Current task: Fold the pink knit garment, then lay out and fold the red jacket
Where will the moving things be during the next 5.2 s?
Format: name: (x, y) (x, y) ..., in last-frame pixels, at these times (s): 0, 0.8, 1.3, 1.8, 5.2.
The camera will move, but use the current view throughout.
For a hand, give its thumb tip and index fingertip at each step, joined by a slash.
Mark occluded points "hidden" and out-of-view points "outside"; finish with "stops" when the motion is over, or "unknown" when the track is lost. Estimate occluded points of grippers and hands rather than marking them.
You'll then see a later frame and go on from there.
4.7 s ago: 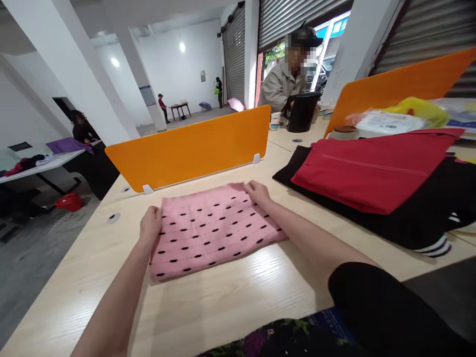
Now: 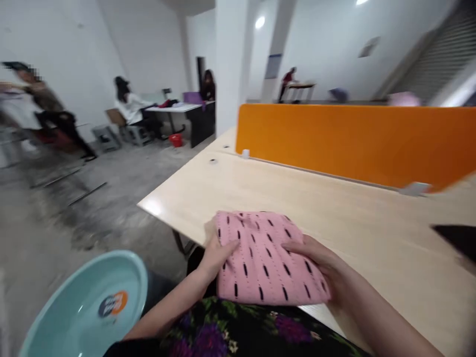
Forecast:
pink knit garment with black dashes: (266, 258) (87, 333) hidden hidden hidden
red jacket with white stitching: outside outside outside outside (342, 267)
left hand: (236, 238)/(228, 225) (31, 355)/outside unknown
right hand: (284, 242)/(275, 234) (141, 269)/(137, 261) (274, 245)/(271, 239) (407, 271)/(397, 266) outside

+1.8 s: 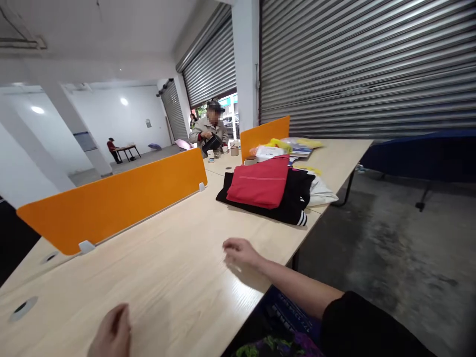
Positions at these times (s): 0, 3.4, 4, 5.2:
red jacket with white stitching: (259, 182) (219, 281) (170, 302) (159, 318)
left hand: (127, 311)/(126, 309) (126, 306)/(101, 316) (129, 270)/(120, 261) outside
right hand: (225, 250)/(223, 250) (254, 239)/(255, 233) (213, 318)/(212, 310) (174, 272)/(178, 270)

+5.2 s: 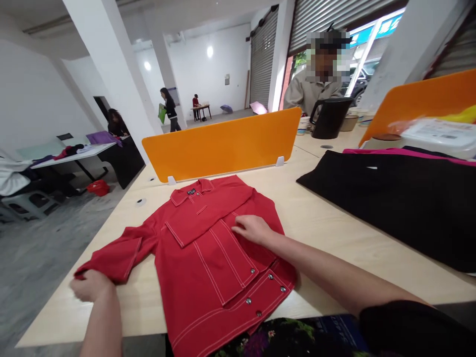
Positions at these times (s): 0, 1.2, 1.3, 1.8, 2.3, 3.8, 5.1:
red jacket with white stitching: (216, 253) (219, 247) (220, 245) (226, 244) (230, 242) (227, 243) (232, 238)
left hand: (130, 244)/(122, 239) (173, 239)/(172, 230) (177, 233)/(177, 224) (183, 225)/(180, 215) (183, 223)/(179, 213) (210, 220)/(205, 208) (205, 220)/(205, 210)
right hand: (234, 226)/(238, 227) (274, 203)/(273, 201) (285, 206)/(281, 206) (290, 223)/(289, 222) (315, 230)/(311, 229) (213, 201)/(214, 192) (337, 145)/(327, 150)

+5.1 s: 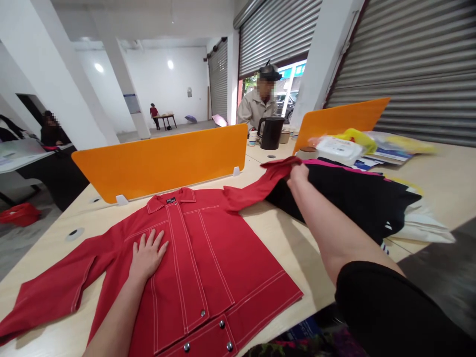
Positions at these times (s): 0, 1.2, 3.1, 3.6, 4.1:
red jacket with white stitching: (192, 263) (190, 262) hidden (187, 273) (189, 268)
right hand: (274, 160)/(269, 164) (202, 216)/(205, 207) unknown

